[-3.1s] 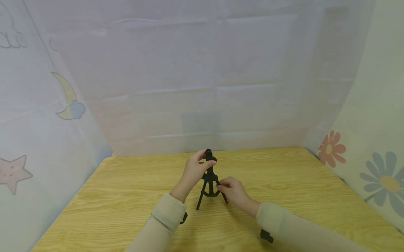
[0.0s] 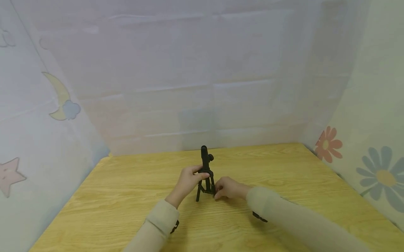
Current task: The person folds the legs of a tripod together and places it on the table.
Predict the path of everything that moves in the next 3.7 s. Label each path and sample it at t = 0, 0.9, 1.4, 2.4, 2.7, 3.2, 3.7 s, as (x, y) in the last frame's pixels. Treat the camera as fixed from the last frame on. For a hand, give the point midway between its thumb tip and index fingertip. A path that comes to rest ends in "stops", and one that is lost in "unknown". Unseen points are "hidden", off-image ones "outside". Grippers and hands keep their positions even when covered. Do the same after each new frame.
small black tripod: (207, 172) (209, 171) (209, 171) (214, 176) (214, 177) (210, 174) (208, 171)
left hand: (212, 170) (212, 168) (213, 169) (217, 185) (219, 185) (213, 181) (210, 178)
right hand: (219, 199) (216, 196) (219, 191) (227, 196) (228, 201) (222, 200) (218, 198)

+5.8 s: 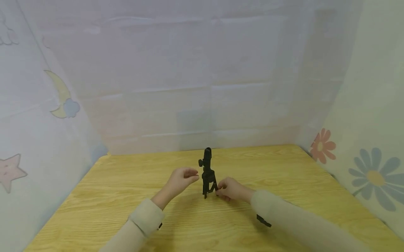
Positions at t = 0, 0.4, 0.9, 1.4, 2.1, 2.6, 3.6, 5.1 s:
small black tripod: (208, 175) (208, 175) (208, 174) (206, 173) (204, 172) (205, 172) (204, 174) (212, 186)
left hand: (203, 175) (208, 179) (208, 179) (207, 177) (207, 176) (207, 177) (204, 172) (197, 191)
right hand: (221, 196) (221, 201) (219, 201) (217, 199) (215, 199) (214, 198) (207, 192) (235, 188)

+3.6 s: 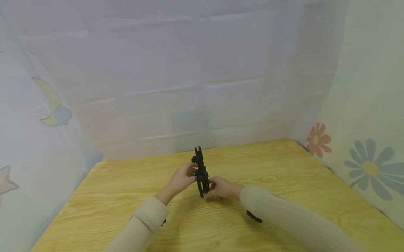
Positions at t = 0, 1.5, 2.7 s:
small black tripod: (202, 174) (211, 187) (209, 187)
left hand: (203, 173) (196, 192) (194, 193)
right hand: (206, 192) (234, 187) (232, 187)

